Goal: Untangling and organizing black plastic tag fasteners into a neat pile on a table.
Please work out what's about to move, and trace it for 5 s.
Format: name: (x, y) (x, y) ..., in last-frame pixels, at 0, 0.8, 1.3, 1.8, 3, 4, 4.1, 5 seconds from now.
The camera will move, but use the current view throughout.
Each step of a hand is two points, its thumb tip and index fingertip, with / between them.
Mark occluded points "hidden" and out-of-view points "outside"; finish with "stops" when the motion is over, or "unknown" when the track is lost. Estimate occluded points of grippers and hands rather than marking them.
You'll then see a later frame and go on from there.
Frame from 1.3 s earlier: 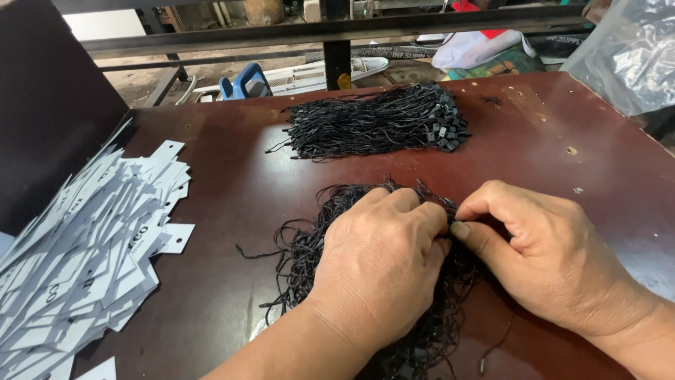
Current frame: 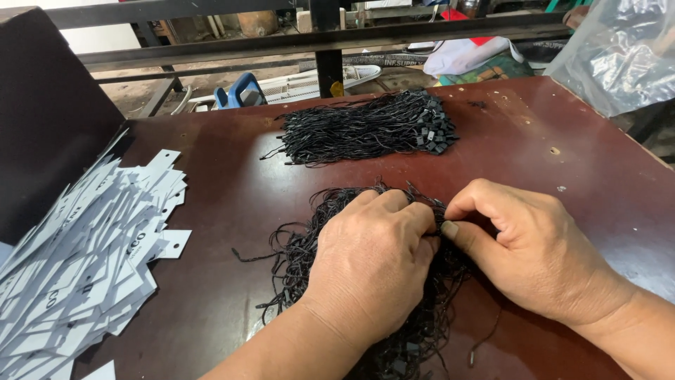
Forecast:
single black string tag fastener: hidden hidden hidden (413, 179) (450, 117) (406, 145) (389, 145) (370, 124)
left hand: (431, 236)/(420, 239) (417, 218)/(406, 226) (406, 187)/(416, 196) (405, 167)/(405, 162) (403, 187)/(391, 204) (311, 144)/(312, 174) (282, 143)/(283, 163) (281, 141)/(284, 150)
right hand: (450, 224)/(453, 223) (453, 226)/(462, 212) (445, 228)/(434, 221) (417, 175)/(406, 145) (508, 74)/(498, 81) (496, 143)/(483, 146) (491, 149)/(478, 149) (463, 115)/(460, 117)

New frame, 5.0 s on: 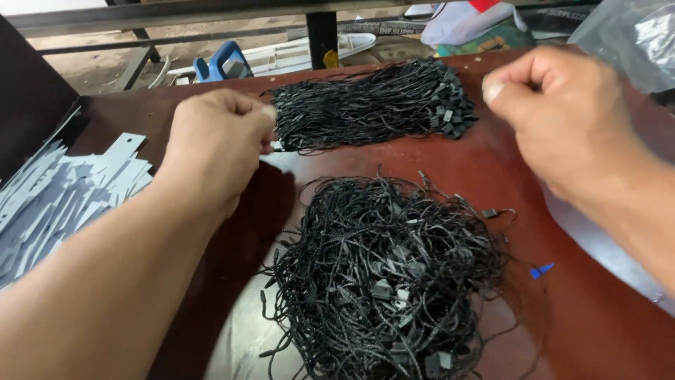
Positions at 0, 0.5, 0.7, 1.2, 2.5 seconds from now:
single black string tag fastener: (382, 101) (371, 81) (371, 86) hidden hidden
left hand: (269, 123)/(274, 136) (276, 94)/(275, 106) (277, 99)/(278, 110) (296, 131)/(305, 134) (326, 192)/(317, 197)
right hand: (497, 90)/(491, 93) (462, 58)/(460, 65) (463, 61)/(460, 69) (492, 138)/(478, 124) (493, 211)/(476, 202)

